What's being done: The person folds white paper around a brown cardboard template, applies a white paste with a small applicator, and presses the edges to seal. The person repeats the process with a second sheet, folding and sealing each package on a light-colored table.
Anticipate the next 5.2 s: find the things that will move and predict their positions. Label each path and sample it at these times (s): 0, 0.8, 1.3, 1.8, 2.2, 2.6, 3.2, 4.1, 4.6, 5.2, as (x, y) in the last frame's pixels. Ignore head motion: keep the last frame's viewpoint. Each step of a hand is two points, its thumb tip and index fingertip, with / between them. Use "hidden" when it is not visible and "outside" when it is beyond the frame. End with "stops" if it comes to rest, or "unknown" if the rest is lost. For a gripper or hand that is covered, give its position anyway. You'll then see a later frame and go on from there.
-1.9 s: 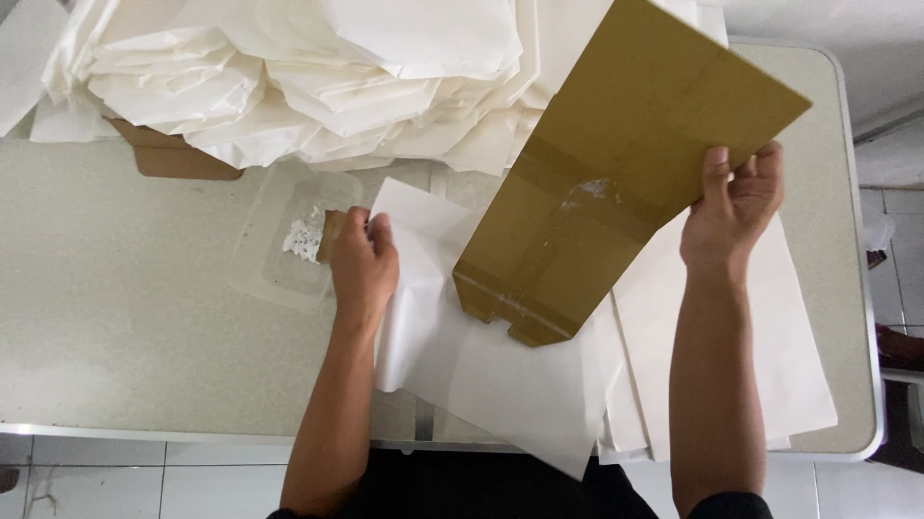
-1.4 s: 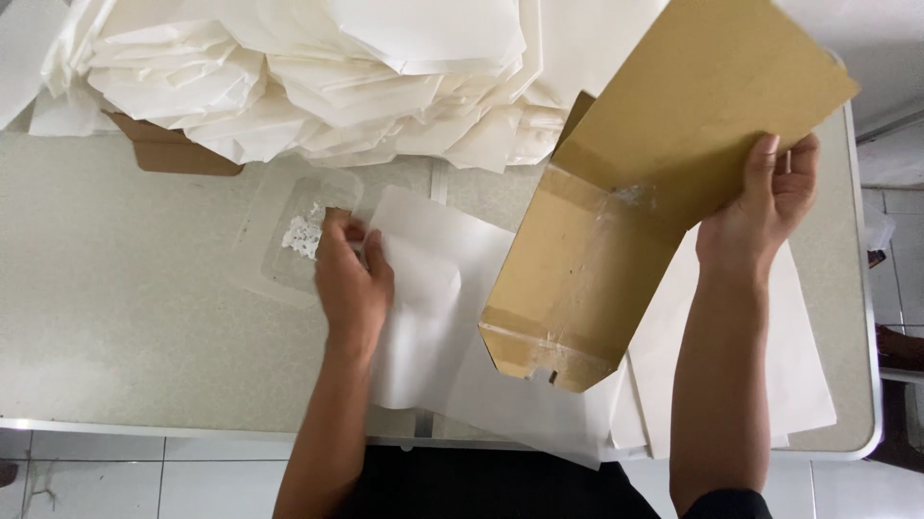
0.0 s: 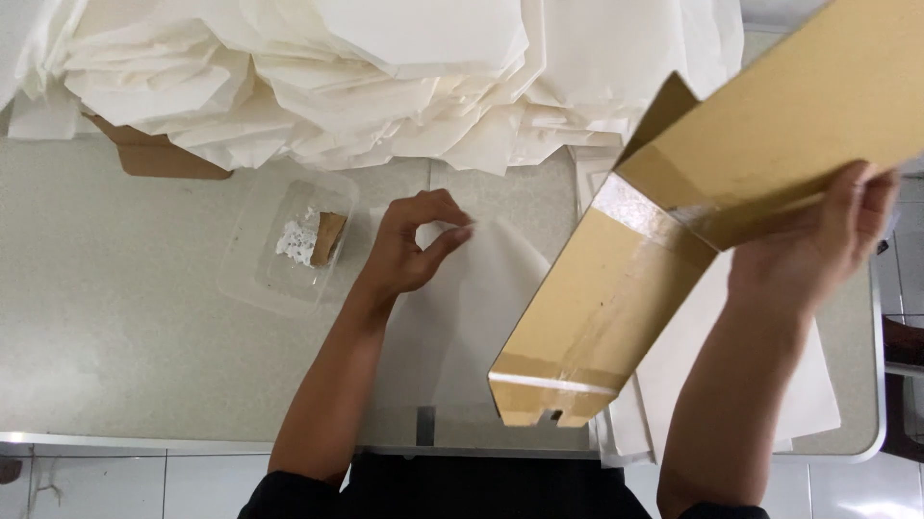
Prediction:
brown cardboard template: (679, 216) (645, 217) (553, 217) (533, 216) (534, 223) (530, 237) (523, 213) (509, 206) stops
thin white paper sheet: (476, 324) (463, 308) (492, 302) (501, 298) (495, 308) (496, 337) (497, 303) (482, 311) stops
small brown paste applicator: (328, 238) (328, 238) (328, 238) (328, 238) (328, 238) (328, 238) (328, 238) (301, 253) (312, 255) (304, 243)
left hand: (474, 230)/(474, 231) (514, 226)/(518, 231) (454, 224)/(448, 205) (444, 213)/(438, 211) (442, 214)/(440, 211) (431, 202)/(447, 184) (430, 223)/(439, 210) (342, 252)/(350, 203) (350, 214)/(334, 212) (377, 209)/(359, 199)
right hand: (851, 169)/(866, 151) (788, 169)/(810, 151) (636, 155)/(639, 150) (605, 161)/(612, 138) (610, 170)/(615, 151) (597, 174)/(600, 152) (590, 154)/(594, 132) (322, 228)/(314, 227) (311, 244)/(289, 234) (300, 228)/(272, 227)

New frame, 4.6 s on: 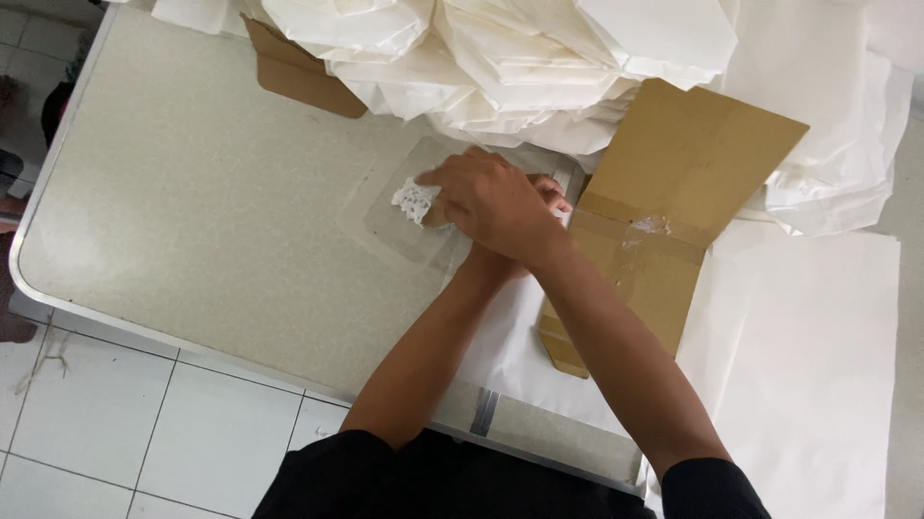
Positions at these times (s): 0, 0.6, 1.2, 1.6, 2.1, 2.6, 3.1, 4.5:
brown cardboard template: (653, 226) (653, 226) (653, 226) (653, 226) (635, 220) (642, 221) (625, 224) (626, 223)
thin white paper sheet: (599, 320) (599, 320) (599, 320) (599, 320) (580, 311) (586, 312) (586, 312) (578, 314)
small brown paste applicator: (435, 212) (436, 199) (567, 229) (772, 305) (742, 298) (693, 303) (710, 302) (639, 285)
left hand: (478, 182)/(466, 176) (496, 184)/(484, 169) (555, 222)/(554, 203) (666, 306)/(664, 299) (681, 347)/(686, 320) (602, 185)/(587, 149) (570, 177)/(571, 159) (575, 183)/(575, 171)
right hand: (441, 202)/(424, 186) (439, 183)/(414, 174) (588, 244)/(600, 234) (804, 312)/(797, 318) (788, 307)/(778, 308) (742, 312)/(730, 315) (756, 310)/(742, 312) (682, 292)/(673, 296)

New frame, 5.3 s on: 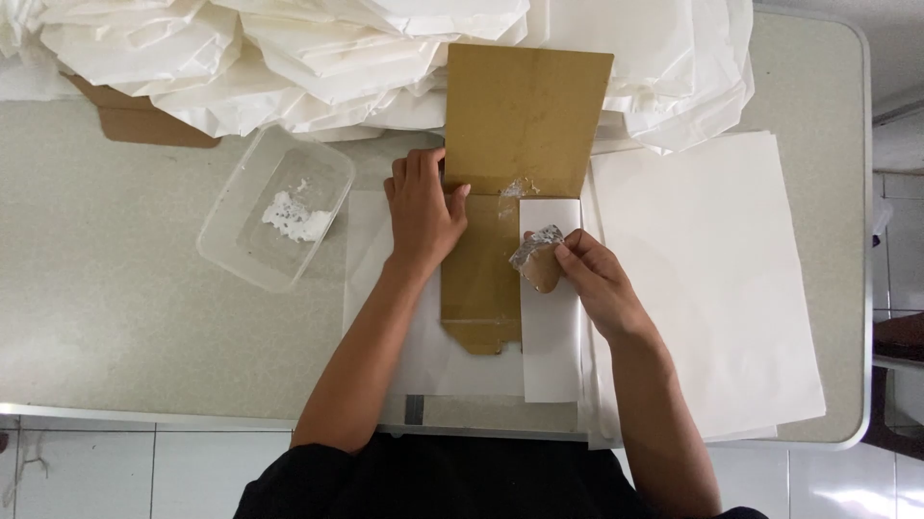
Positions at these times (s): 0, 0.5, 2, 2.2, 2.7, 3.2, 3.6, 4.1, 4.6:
small brown paste applicator: (539, 258) (539, 247) (523, 212) (524, 208) (523, 243) (529, 240) (526, 214) (536, 249) (521, 231)
left hand: (462, 188)/(443, 156) (457, 200)/(443, 156) (512, 332)/(532, 322) (511, 331)/(531, 323) (512, 333)/(532, 322) (513, 334)/(534, 324) (511, 334)/(534, 323) (516, 333)/(534, 326) (521, 335)/(527, 332)
right hand: (556, 244)/(543, 258) (561, 236)/(551, 246) (535, 228)/(520, 220) (534, 218)/(519, 214) (546, 249)/(522, 250) (539, 241)/(525, 261) (530, 218)/(527, 234) (552, 247)/(533, 261) (530, 232)/(520, 250)

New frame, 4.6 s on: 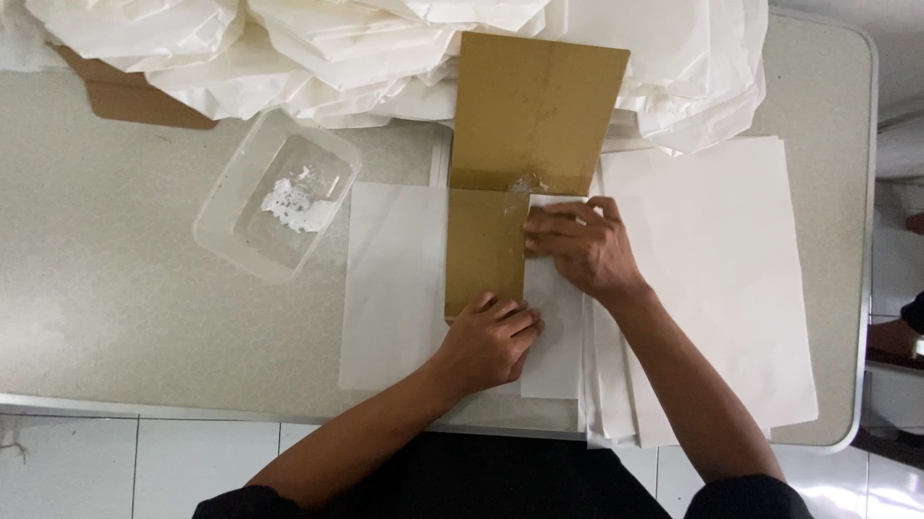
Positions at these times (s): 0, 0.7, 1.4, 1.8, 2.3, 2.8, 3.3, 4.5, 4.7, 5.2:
thin white paper sheet: (474, 290) (477, 313) (468, 297) (479, 289) (489, 288) (490, 288) (486, 288) (486, 283) (486, 279) (496, 279)
small brown paste applicator: (536, 231) (288, 206) (403, 188) (562, 228) (557, 251) (558, 269) (556, 257) (545, 338) (547, 350) (546, 377)
left hand: (531, 336)/(537, 333) (533, 337)/(521, 358) (535, 342)/(534, 344) (532, 330)/(532, 333) (522, 312)/(531, 313) (548, 215)/(583, 212) (548, 217)/(580, 216) (554, 204)/(581, 210) stops
right hand: (544, 231)/(533, 250) (296, 194)/(293, 208) (394, 192)/(391, 179) (572, 232)/(554, 245) (570, 265)/(553, 276) (564, 286)/(549, 297) (566, 273)/(548, 284) (546, 347)/(531, 350) (544, 369)/(533, 375) (544, 365)/(549, 389)

